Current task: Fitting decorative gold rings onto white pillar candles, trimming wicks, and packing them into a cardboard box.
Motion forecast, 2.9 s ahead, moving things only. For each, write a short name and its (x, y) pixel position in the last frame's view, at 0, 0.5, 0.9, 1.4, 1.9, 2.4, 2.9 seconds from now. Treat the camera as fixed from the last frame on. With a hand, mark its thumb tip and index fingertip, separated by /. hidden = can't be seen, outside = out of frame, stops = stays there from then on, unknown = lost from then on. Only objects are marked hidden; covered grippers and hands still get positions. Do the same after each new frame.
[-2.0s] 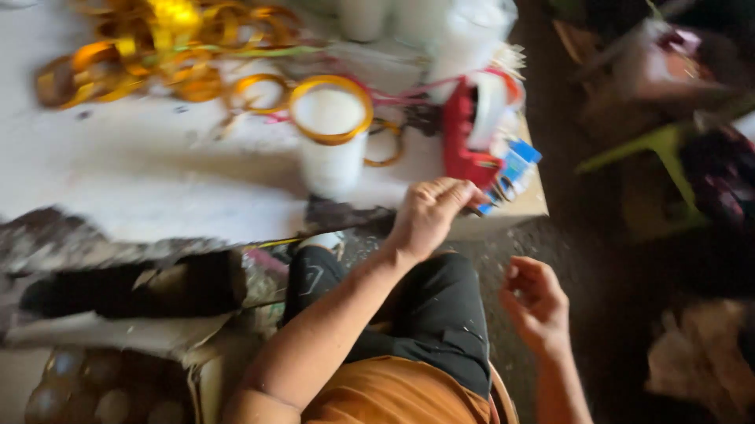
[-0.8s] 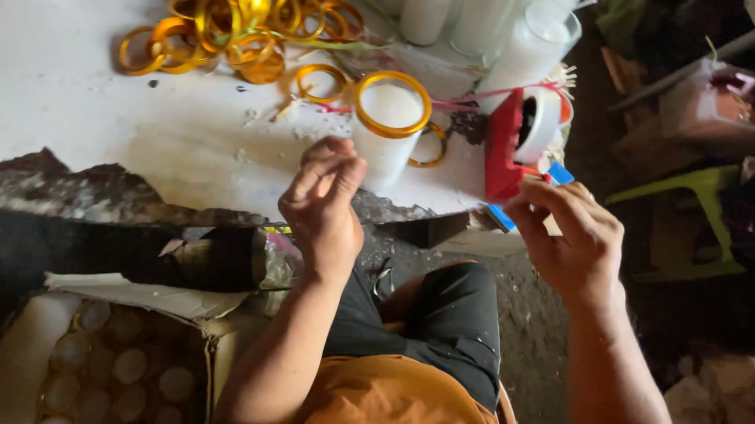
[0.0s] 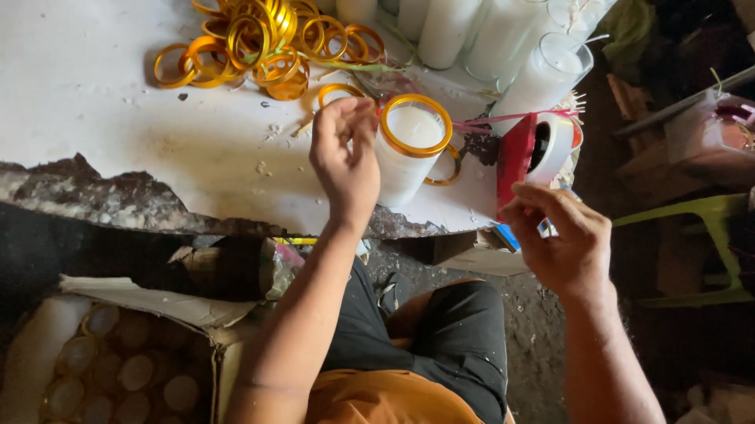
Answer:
white candle in glass: (407, 153) (409, 140) (403, 147) (399, 162) (396, 175) (391, 170) (391, 163)
gold ring: (415, 125) (412, 125) (410, 135) (401, 152) (397, 157) (396, 148) (396, 141)
left hand: (371, 135)/(362, 104) (439, 163)/(386, 99) (426, 184)/(398, 106) (424, 197)/(418, 118) (400, 198)/(426, 126) (382, 202)/(367, 92) (407, 196)/(386, 104)
right hand: (511, 204)/(511, 197) (495, 224)/(493, 224) (462, 137)/(470, 132) (414, 188)/(415, 165) (423, 161)/(442, 152) (435, 142)/(432, 124) (432, 135)/(423, 116)

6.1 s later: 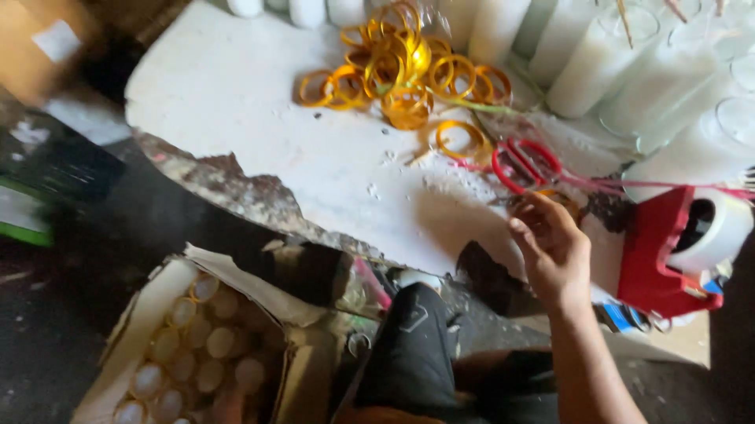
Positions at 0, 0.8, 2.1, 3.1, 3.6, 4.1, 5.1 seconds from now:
white candle in glass: (308, 12) outside (503, 193) (539, 220) (460, 243) (449, 253) (471, 251)
gold ring: (459, 140) (459, 140) (503, 126) (580, 224) (566, 190) (502, 207) (495, 229)
right hand: (511, 227)/(515, 210) (466, 233)/(467, 228) (515, 144)/(511, 147) (573, 248)/(624, 211) (517, 236)/(578, 194) (518, 225)/(575, 196) (486, 266)/(545, 209)

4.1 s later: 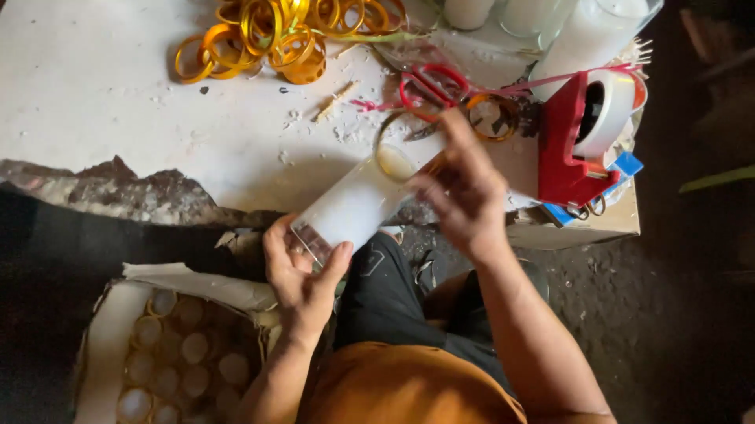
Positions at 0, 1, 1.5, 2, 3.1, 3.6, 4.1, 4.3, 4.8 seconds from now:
white candle in glass: (352, 208) (376, 199) (375, 192) (373, 189) (374, 197) (391, 203) (390, 203) (392, 174) (356, 192)
gold ring: (410, 146) (401, 171) (449, 137) (439, 129) (459, 128) (440, 125) (487, 143) (495, 143) (436, 166)
left hand: (356, 245)/(301, 217) (378, 246)/(325, 202) (378, 240)/(326, 199) (374, 239)/(327, 199) (376, 241)/(328, 200) (390, 254)/(361, 220) (460, 185)/(423, 122) (411, 132)/(368, 73) (353, 226)/(293, 182)
right hand: (427, 160)/(470, 118) (405, 209)/(443, 139) (429, 182)/(482, 121) (466, 128)/(521, 87) (448, 141)/(487, 98) (427, 170)/(457, 105) (475, 165)/(527, 130) (483, 166)/(536, 133) (429, 200)/(475, 140)

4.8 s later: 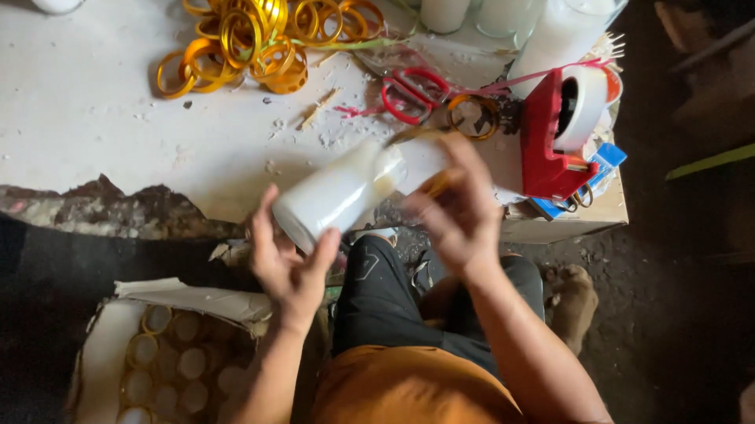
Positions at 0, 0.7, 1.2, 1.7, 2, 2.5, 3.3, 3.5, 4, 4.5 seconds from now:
white candle in glass: (339, 198) (351, 221) (342, 221) (350, 224) (338, 226) (341, 241) (335, 228) (338, 228) (344, 241) (341, 265)
gold ring: (415, 167) (379, 174) (447, 126) (358, 211) (335, 228) (397, 138) (366, 188) (343, 256) (355, 219) (398, 146)
left hand: (337, 232)/(274, 191) (361, 270)/(298, 234) (343, 264)/(300, 242) (319, 264)/(345, 247) (300, 259)/(340, 244) (299, 261)/(362, 249) (297, 251)/(345, 236) (305, 254)/(332, 230) (309, 266)/(330, 237) (308, 261)/(367, 247)
right hand: (412, 201)/(453, 140) (412, 151)/(441, 111) (426, 150)/(470, 102) (384, 231)/(386, 176) (369, 235)/(369, 173) (387, 178)/(413, 117) (381, 233)/(387, 177) (372, 266)/(366, 220) (381, 233)/(379, 167) (388, 186)/(407, 124)

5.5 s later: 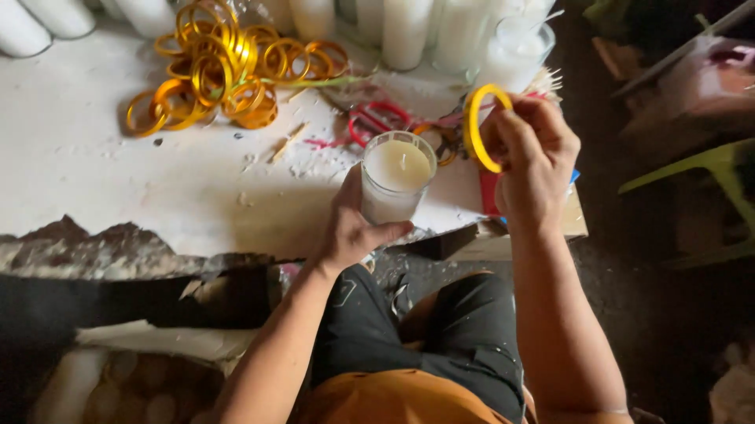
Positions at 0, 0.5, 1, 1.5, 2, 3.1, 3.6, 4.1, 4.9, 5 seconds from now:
white candle in glass: (395, 179) (395, 170) (399, 172) (407, 172) (407, 172) (407, 172) (407, 172) (416, 165) (400, 184) (399, 173)
gold ring: (488, 128) (398, 149) (402, 150) (411, 150) (411, 150) (411, 150) (411, 150) (416, 149) (405, 163) (404, 150)
left hand: (419, 227)/(379, 148) (417, 198)/(372, 117) (419, 190)/(385, 123) (477, 253)/(432, 219) (501, 185)/(537, 213) (386, 206)/(380, 198) (363, 155)/(367, 144) (458, 181)/(376, 120) (415, 217)/(398, 117) (407, 212)/(375, 108)
right hand: (498, 116)/(496, 103) (416, 123)/(404, 111) (431, 114)/(423, 125) (562, 173)/(569, 156) (567, 273)/(598, 265) (531, 248)/(546, 247) (503, 211)/(515, 208) (489, 243)/(506, 220) (440, 165)/(435, 152) (430, 173)/(427, 159)

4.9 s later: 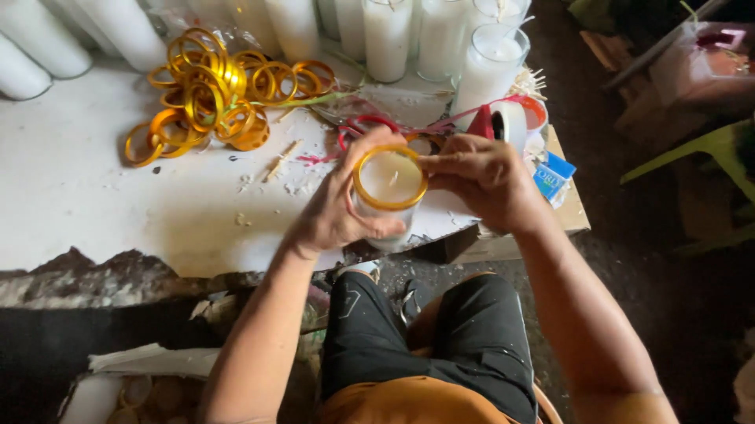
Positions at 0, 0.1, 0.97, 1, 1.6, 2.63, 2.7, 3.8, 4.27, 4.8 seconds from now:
white candle in glass: (388, 198) (387, 187) (378, 198) (378, 199) (382, 178) (383, 177) (388, 178) (401, 177) (409, 179) (409, 178)
gold ring: (390, 178) (388, 166) (379, 178) (380, 179) (381, 160) (385, 158) (392, 159) (402, 162) (410, 166) (409, 164)
left hand: (405, 229)/(381, 134) (397, 225)/(358, 128) (387, 232)/(385, 134) (385, 237)/(385, 131) (413, 203)/(369, 134) (404, 219)/(363, 155) (406, 222)/(367, 155) (418, 206)/(374, 163) (417, 220)/(384, 163) (419, 222)/(384, 165)
right hand: (424, 177)/(418, 165) (415, 186)/(411, 173) (406, 195)/(429, 159) (403, 203)/(419, 147) (417, 135)/(407, 122) (404, 162)/(412, 128) (413, 159)/(417, 130) (352, 140)/(385, 142) (369, 140)/(385, 150) (367, 138)/(397, 143)

